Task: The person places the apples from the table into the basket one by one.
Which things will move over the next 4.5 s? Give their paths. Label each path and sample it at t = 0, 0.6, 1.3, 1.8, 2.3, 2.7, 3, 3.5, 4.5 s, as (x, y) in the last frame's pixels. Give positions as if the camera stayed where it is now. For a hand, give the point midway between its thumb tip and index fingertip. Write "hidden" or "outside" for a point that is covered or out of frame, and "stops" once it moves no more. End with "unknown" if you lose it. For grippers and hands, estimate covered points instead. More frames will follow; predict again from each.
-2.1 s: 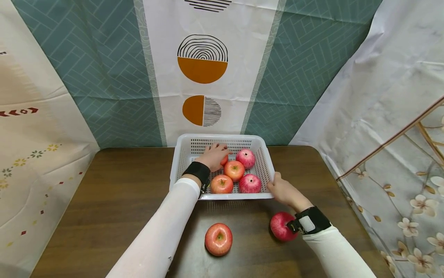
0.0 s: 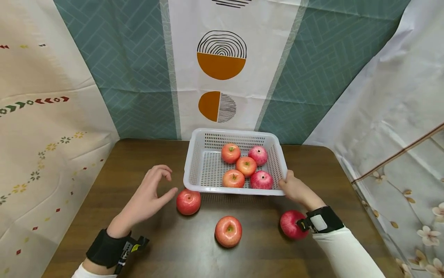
red apple: (189, 202) (189, 202) (189, 200) (187, 201) (187, 201) (186, 200) (178, 197) (165, 187) (191, 160)
left hand: (171, 186) (186, 200) (190, 198) (192, 201) (192, 202) (190, 201) (183, 197) (169, 185) (195, 158)

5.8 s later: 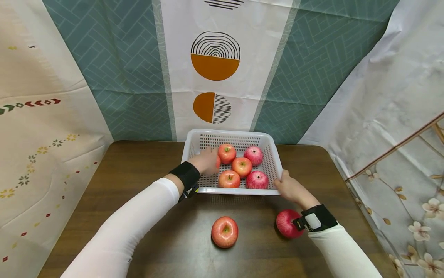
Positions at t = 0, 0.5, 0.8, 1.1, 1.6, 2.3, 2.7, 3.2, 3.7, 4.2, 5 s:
red apple: (212, 161) (214, 161) (217, 165) (216, 166) (217, 167) (216, 169) stops
left hand: (216, 160) (218, 162) (221, 167) (220, 168) (223, 169) (219, 170) (216, 162) (183, 141) (185, 156) (186, 160) (185, 161)

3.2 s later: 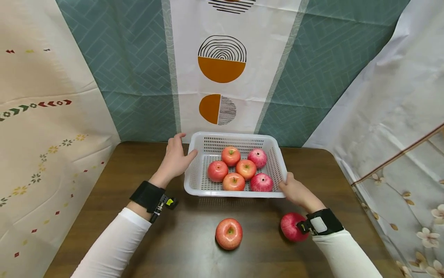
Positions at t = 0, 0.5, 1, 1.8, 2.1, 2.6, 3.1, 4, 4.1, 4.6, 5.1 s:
dark pinkish-red apple: (295, 227) (295, 227) (295, 227) (295, 227) (295, 227) (295, 227) (292, 226) (292, 226) (291, 224) (278, 226) (268, 211)
left hand: (189, 142) (190, 156) (191, 161) stops
right hand: (280, 181) (280, 180) (280, 179) (281, 177) (291, 186) (282, 216) (279, 226) (279, 226) (278, 225) (265, 226) (255, 211)

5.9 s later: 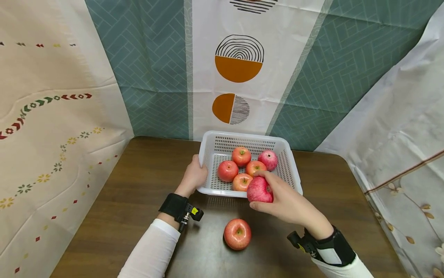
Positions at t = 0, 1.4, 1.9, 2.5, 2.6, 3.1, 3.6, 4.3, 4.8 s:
dark pinkish-red apple: (261, 192) (215, 174) (214, 178) stops
right hand: (250, 189) (208, 172) (203, 173) (204, 173) (204, 173) (212, 173) (222, 182) (236, 187) (233, 209)

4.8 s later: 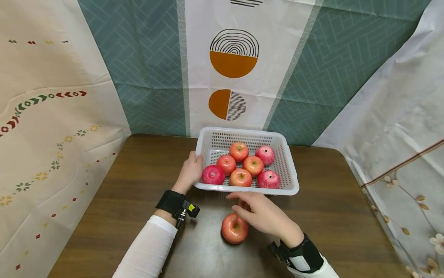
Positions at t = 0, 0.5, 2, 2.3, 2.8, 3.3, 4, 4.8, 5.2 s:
orange-red apple: (234, 229) (234, 229) (234, 229) (234, 229) (234, 229) (234, 229) (235, 227) (234, 216) (232, 210)
right hand: (229, 205) (229, 224) (221, 236) (223, 235) (224, 235) (224, 234) (226, 232) (226, 224) (224, 217)

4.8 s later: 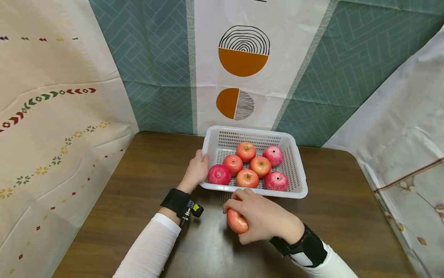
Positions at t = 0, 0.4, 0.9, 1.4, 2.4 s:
orange-red apple: (240, 219) (238, 213) (236, 174) (235, 145) hidden
right hand: (231, 226) (229, 219) (227, 181) (227, 148) unknown

